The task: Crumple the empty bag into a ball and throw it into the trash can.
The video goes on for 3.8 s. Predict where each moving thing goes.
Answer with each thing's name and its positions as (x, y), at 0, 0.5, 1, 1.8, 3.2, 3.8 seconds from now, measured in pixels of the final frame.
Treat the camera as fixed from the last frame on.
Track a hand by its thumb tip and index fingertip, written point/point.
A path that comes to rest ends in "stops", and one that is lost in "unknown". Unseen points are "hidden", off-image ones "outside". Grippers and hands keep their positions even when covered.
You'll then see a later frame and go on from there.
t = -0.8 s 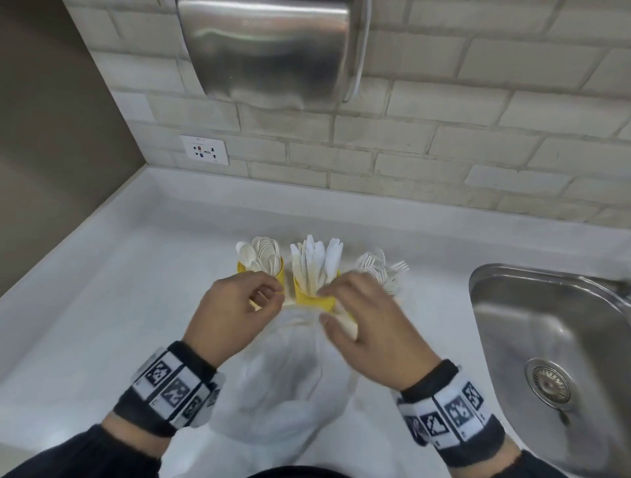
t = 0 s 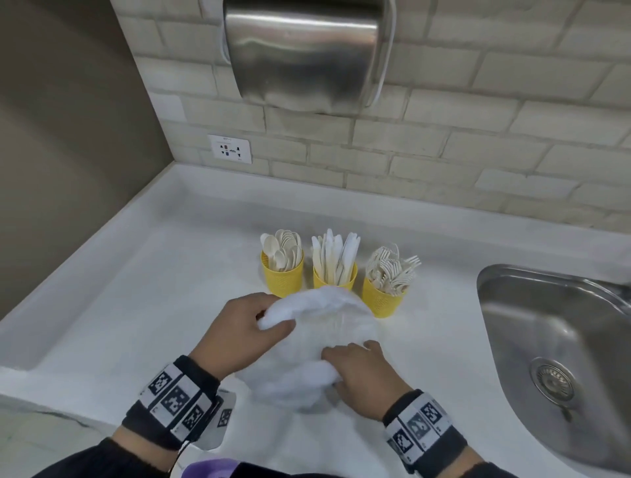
white plastic bag: (308, 345) (314, 343) (290, 316) (280, 299) (276, 296) (240, 383)
left hand: (292, 323)/(293, 318) (294, 335)/(316, 328) (310, 294)/(293, 298) (283, 306)/(299, 266) (296, 301)/(287, 252) (255, 348)/(257, 366)
right hand: (336, 377)/(326, 367) (319, 355)/(331, 268) (304, 314)/(309, 305) (302, 287)/(298, 279) (301, 271)/(284, 279) (317, 378)/(279, 406)

